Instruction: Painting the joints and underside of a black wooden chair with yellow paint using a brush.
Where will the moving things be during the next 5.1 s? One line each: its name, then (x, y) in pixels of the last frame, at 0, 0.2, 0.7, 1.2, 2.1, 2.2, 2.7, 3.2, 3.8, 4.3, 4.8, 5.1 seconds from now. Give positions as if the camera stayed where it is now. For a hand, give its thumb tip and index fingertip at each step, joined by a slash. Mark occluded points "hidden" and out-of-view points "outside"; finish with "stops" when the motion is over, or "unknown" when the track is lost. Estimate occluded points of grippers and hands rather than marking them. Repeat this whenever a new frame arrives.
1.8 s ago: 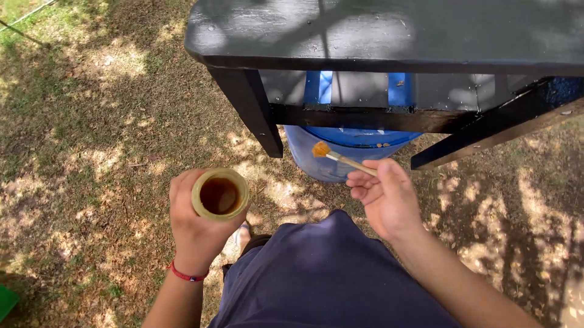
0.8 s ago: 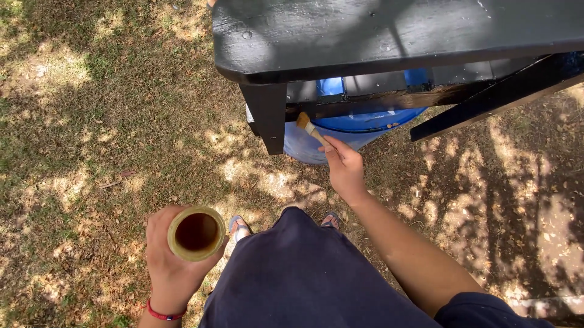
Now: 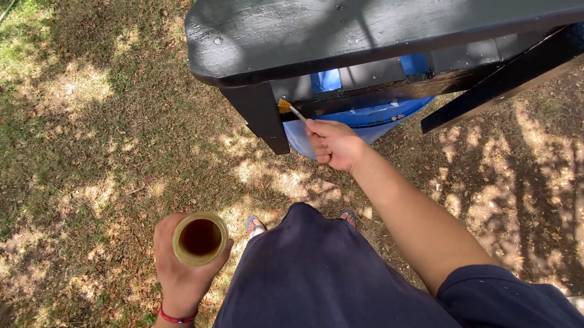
glass jar of amber paint: (201, 239) (200, 241) (206, 245) (210, 245) (205, 252) (204, 251) (205, 246) (209, 248) (206, 248) (207, 246) (201, 251) (198, 257)
wooden-handled paintbrush: (299, 115) (311, 125) (323, 128) (312, 139) (348, 128) (365, 129) (310, 128) (325, 122) (365, 120) (347, 135) (326, 135) (293, 136)
left hand: (231, 242)/(198, 218) (231, 245)/(194, 220) (234, 250)/(202, 223) (236, 254)/(203, 220) (229, 263)/(202, 228) (229, 263)/(199, 228) (232, 255)/(201, 222) (232, 261)/(205, 225) (231, 260)/(205, 224) (232, 260)/(203, 222) (228, 261)/(197, 228) (225, 264)/(194, 232)
right hand: (307, 121)/(312, 133) (318, 133)/(322, 146) (327, 137)/(327, 150) (313, 148)/(317, 161) (347, 137)/(343, 133) (364, 141)/(360, 130) (312, 139)/(304, 136) (322, 135)/(319, 124) (360, 131)/(353, 123) (344, 146)/(335, 140) (325, 145)/(319, 139) (294, 142)/(294, 146)

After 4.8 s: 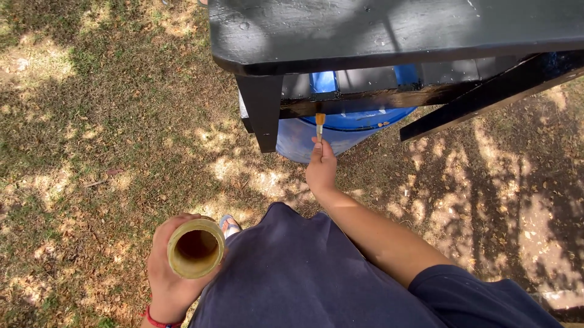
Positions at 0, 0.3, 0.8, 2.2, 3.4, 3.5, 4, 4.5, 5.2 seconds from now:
glass jar of amber paint: (196, 247) (192, 253) (198, 251) (204, 246) (212, 232) (220, 234) (202, 242) (209, 238) (217, 236)
wooden-handled paintbrush: (319, 135) (287, 134) (307, 128) (291, 124) (292, 131) (294, 128) (353, 131) (306, 131) (328, 126)
left hand: (224, 257)/(192, 222) (222, 260)/(189, 226) (226, 262)/(192, 223) (233, 256)/(202, 219) (241, 241)/(214, 206) (249, 247)/(222, 207) (232, 254)/(204, 217) (238, 250)/(210, 212) (246, 249)/(217, 208)
right hand: (318, 145)/(312, 138) (288, 140)/(287, 144) (313, 138)/(313, 143) (300, 137)/(298, 140) (299, 144)/(298, 146) (302, 142)/(300, 143) (350, 139)/(343, 135) (307, 155)/(303, 136) (323, 136)/(332, 115)

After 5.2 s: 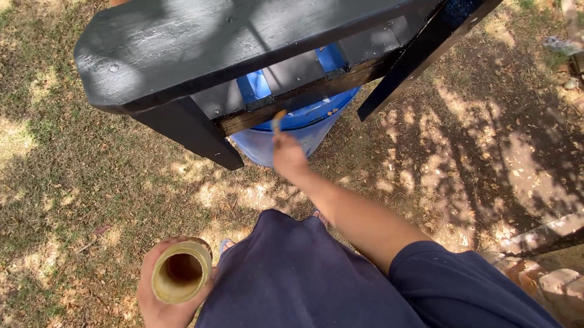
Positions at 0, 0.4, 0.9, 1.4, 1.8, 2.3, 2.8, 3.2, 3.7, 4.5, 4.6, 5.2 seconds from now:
glass jar of amber paint: (182, 270) (190, 263) (196, 258) (197, 251) (194, 258) (186, 262) (191, 260) (188, 263) (190, 267) (174, 278) (174, 275) (189, 272)
wooden-handled paintbrush: (277, 129) (310, 110) (345, 98) (374, 85) (295, 113) (360, 83) (356, 82) (352, 89) (348, 98) (259, 124) (264, 137) (276, 127)
left hand: (216, 274)/(176, 242) (224, 269)/(188, 238) (228, 265)/(194, 235) (231, 259)/(195, 224) (226, 264)/(191, 232) (219, 265)/(184, 238) (221, 266)/(188, 236) (218, 270)/(185, 240) (218, 273)/(186, 245) (203, 284)/(165, 254) (200, 284)/(163, 253) (218, 275)/(180, 249)
right hand: (276, 140)/(277, 118) (318, 125)/(313, 128) (344, 119)/(336, 117) (376, 102)/(369, 102) (297, 129)/(294, 128) (369, 100)/(368, 89) (370, 86)/(356, 90) (369, 92)/(355, 94) (360, 103)/(351, 101) (273, 131)/(259, 123) (279, 143)/(268, 137) (284, 137)/(280, 134)

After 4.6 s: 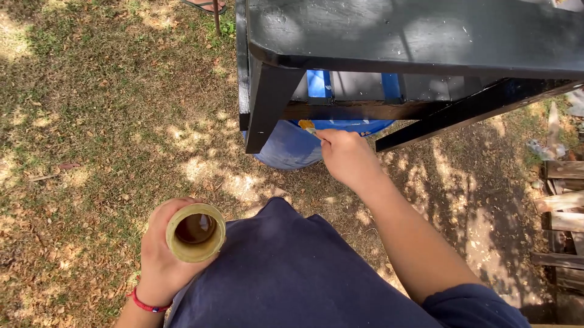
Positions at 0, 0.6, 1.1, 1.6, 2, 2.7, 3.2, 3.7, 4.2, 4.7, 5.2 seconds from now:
glass jar of amber paint: (196, 231) (211, 234) (207, 232) (210, 241) (236, 234) (259, 221) (277, 207) (265, 206) (266, 207) (270, 202) (271, 195)
wooden-handled paintbrush: (315, 132) (321, 128) (315, 137) (271, 126) (274, 132) (367, 160) (396, 265) (381, 275) (353, 245) (340, 229) (338, 209)
left hand: (219, 248)/(192, 206) (236, 246)/(209, 208) (234, 245)/(207, 207) (239, 250)/(208, 212) (262, 245)/(237, 205) (283, 233)/(260, 194) (275, 195)/(260, 169) (262, 186)/(249, 166) (259, 192)/(248, 169) (265, 189)/(254, 165) (269, 191)/(253, 158)
right hand: (328, 142)/(316, 134) (327, 139)/(320, 136) (322, 145)/(312, 143) (279, 140)/(277, 127) (285, 147)/(283, 151) (365, 194)/(367, 176) (441, 306)/(421, 272) (401, 323)/(411, 286) (341, 268)/(348, 246) (327, 241)/(326, 234) (328, 221)/(323, 202)

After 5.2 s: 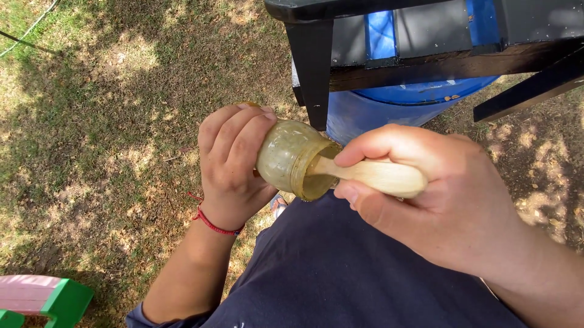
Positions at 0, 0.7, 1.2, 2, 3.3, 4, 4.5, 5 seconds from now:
glass jar of amber paint: (292, 158) (301, 153) (297, 146) (263, 194) (255, 180) (257, 181) (257, 184) (253, 193)
wooden-handled paintbrush: (360, 172) (378, 145) (412, 81) (387, 34) (374, 45) (351, 94) (374, 53) (357, 93)
left hand: (288, 153)/(273, 122) (307, 160)/(283, 120) (318, 165)/(292, 125) (295, 203)/(258, 169) (286, 190)/(251, 155) (287, 192)/(255, 155) (288, 197)/(254, 159) (284, 202)/(248, 164)
right hand: (348, 184)/(344, 165) (398, 124)/(374, 132) (450, 76)/(434, 78) (404, 36)/(401, 29) (386, 34)/(372, 54) (356, 91)/(347, 95) (391, 45)/(378, 49) (364, 90)/(357, 94)

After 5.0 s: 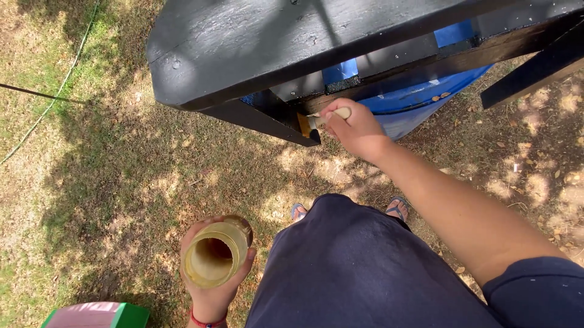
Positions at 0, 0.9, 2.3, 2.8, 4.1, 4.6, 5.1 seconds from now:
wooden-handled paintbrush: (323, 118) (308, 107) (298, 83) (294, 78) (324, 121) (322, 129) (323, 133)
right hand: (329, 115)/(324, 119) (317, 100)/(308, 102) (315, 73)/(309, 77) (313, 62)/(305, 73) (337, 114)/(330, 114) (326, 127)/(321, 127) (330, 139)/(324, 132)

